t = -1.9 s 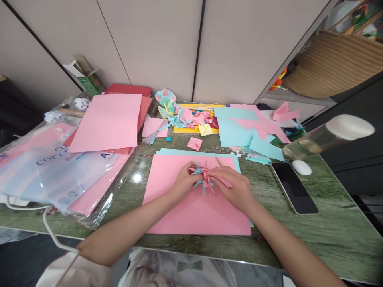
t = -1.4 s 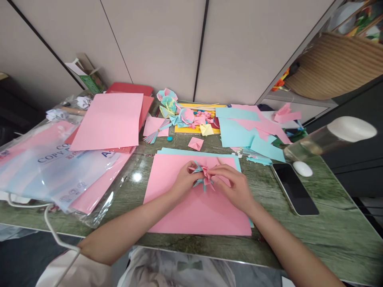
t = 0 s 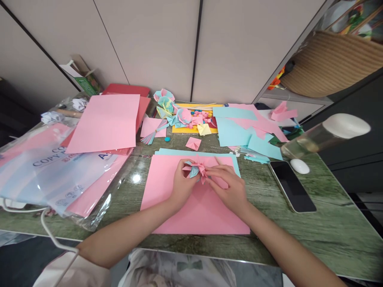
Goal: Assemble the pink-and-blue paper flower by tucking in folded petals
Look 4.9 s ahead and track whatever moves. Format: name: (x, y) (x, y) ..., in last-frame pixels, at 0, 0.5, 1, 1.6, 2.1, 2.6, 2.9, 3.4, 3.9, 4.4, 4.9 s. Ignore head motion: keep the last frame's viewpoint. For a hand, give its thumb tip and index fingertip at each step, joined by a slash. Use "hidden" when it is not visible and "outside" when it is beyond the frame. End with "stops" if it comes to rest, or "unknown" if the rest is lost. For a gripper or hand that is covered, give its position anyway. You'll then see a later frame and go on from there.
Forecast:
pink-and-blue paper flower: (197, 171) (197, 172) (196, 171) (199, 169) (200, 171) (200, 172) (197, 167) (207, 159) (203, 166) (205, 168) (205, 168)
left hand: (200, 172)/(195, 165) (204, 175)/(196, 166) (202, 172)/(195, 165) (203, 169)/(197, 164) (201, 170)/(197, 164) (198, 169)/(194, 166) (195, 164)/(192, 161) (200, 165)/(201, 154) (194, 157)/(196, 154) (200, 165)/(204, 159) (198, 172)/(206, 160)
right hand: (210, 179)/(205, 174) (211, 180)/(206, 180) (207, 185)/(199, 183) (222, 171)/(221, 167) (231, 164)/(227, 155) unknown

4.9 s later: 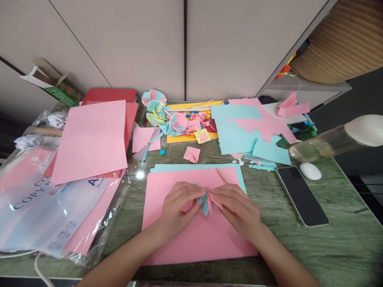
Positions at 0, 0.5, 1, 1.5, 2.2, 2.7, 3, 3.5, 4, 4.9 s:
pink-and-blue paper flower: (207, 200) (205, 191) (207, 193) (205, 195) (203, 198) (201, 198) (201, 196) (207, 219) (218, 198) hidden
left hand: (199, 203)/(207, 193) (212, 218)/(193, 174) (206, 207)/(195, 176) (201, 204)/(201, 180) (197, 208)/(203, 184) (198, 207)/(206, 190) (198, 204)/(205, 188) (204, 211)/(211, 207) (216, 210)/(222, 184) unknown
right hand: (219, 205)/(213, 199) (217, 218)/(211, 218) (223, 220)/(211, 220) (219, 222)/(209, 221) (217, 223)/(211, 223) (216, 220)/(209, 218) (216, 214)/(210, 214) (208, 213)/(203, 207) (234, 172)/(223, 180) unknown

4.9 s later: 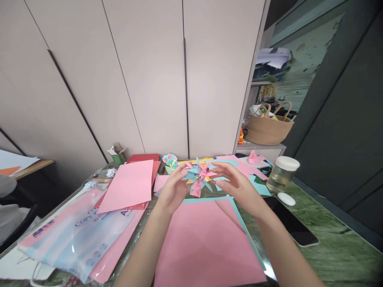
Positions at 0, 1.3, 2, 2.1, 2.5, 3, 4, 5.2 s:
pink-and-blue paper flower: (200, 175) (204, 182) (204, 187) (204, 187) (204, 189) (206, 189) (205, 192) (204, 195)
left hand: (188, 170)/(193, 164) (201, 193)/(203, 184) (200, 190)/(206, 185) (200, 190)/(206, 185) (201, 189)/(207, 186) (198, 189)/(202, 185) (203, 190)/(205, 187) (202, 189)/(199, 191)
right hand: (216, 180)/(211, 166) (219, 187)/(214, 184) (213, 192)/(208, 187) (214, 192)/(208, 188) (212, 192)/(206, 187) (217, 190)/(214, 183) (212, 188)/(209, 184) (206, 188)/(208, 185)

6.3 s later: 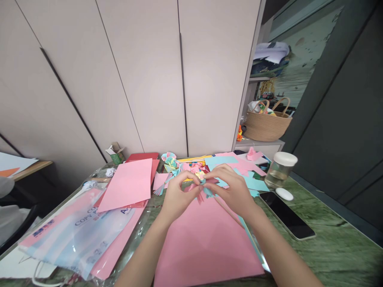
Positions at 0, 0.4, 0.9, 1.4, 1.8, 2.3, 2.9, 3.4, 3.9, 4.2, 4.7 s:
pink-and-blue paper flower: (202, 191) (202, 189) (200, 191) (200, 190) (200, 189) (200, 189) (200, 195) (204, 208) (201, 207) (199, 201) (200, 198)
left hand: (201, 185)/(198, 185) (201, 184)/(197, 186) (198, 183)/(198, 180) (200, 182)/(198, 182) (199, 182)/(197, 183) (198, 183)/(197, 183) (199, 187)/(200, 187) (206, 200)/(204, 198) (204, 195)/(200, 191) (203, 189)/(199, 188) (201, 187)/(197, 187)
right hand: (206, 184)/(204, 180) (207, 182)/(201, 176) (206, 182)/(202, 177) (206, 181)/(204, 179) (205, 180)/(205, 179) (205, 182)/(205, 182) (206, 185)/(202, 184) (207, 191)/(207, 194) (207, 185)/(202, 186) (205, 189)/(202, 185) (203, 188)/(202, 183)

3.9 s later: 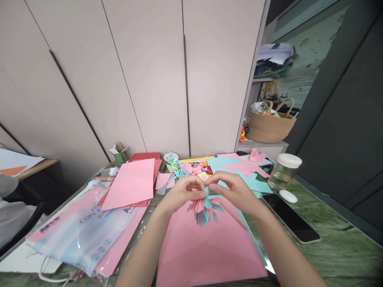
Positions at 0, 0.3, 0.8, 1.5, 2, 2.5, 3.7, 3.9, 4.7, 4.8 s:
pink-and-blue paper flower: (205, 206) (202, 200) (203, 198) (204, 192) (204, 190) (205, 189) (205, 193) (205, 193) (204, 197) (204, 197)
left hand: (207, 195)/(203, 191) (206, 189)/(202, 188) (205, 187)/(201, 186) (204, 183)/(201, 183) (204, 181)/(201, 180) (204, 181)/(201, 180) (201, 190)/(205, 192) (202, 190)/(206, 192) stops
right hand: (210, 185)/(206, 186) (208, 189)/(205, 184) (206, 187)/(206, 183) (205, 183)/(206, 179) (206, 181)/(208, 177) (206, 181)/(208, 177) (211, 188)/(214, 192) stops

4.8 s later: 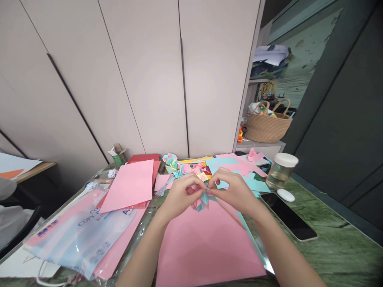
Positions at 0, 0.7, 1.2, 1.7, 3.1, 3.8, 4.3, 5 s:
pink-and-blue paper flower: (202, 197) (201, 192) (202, 191) (202, 191) (201, 188) (200, 186) (199, 182) (200, 175)
left hand: (203, 189)/(206, 191) (198, 191)/(202, 188) (197, 191)/(202, 188) (197, 189)/(200, 186) (201, 191)/(201, 177) (200, 190)/(201, 174) (205, 191)/(200, 168) (200, 180)/(189, 164)
right hand: (209, 190)/(211, 191) (210, 186)/(209, 192) (210, 187)/(209, 193) (211, 188)/(209, 193) (212, 182)/(209, 185) (213, 182)/(210, 184) (215, 178)/(212, 178) (216, 174)/(214, 175)

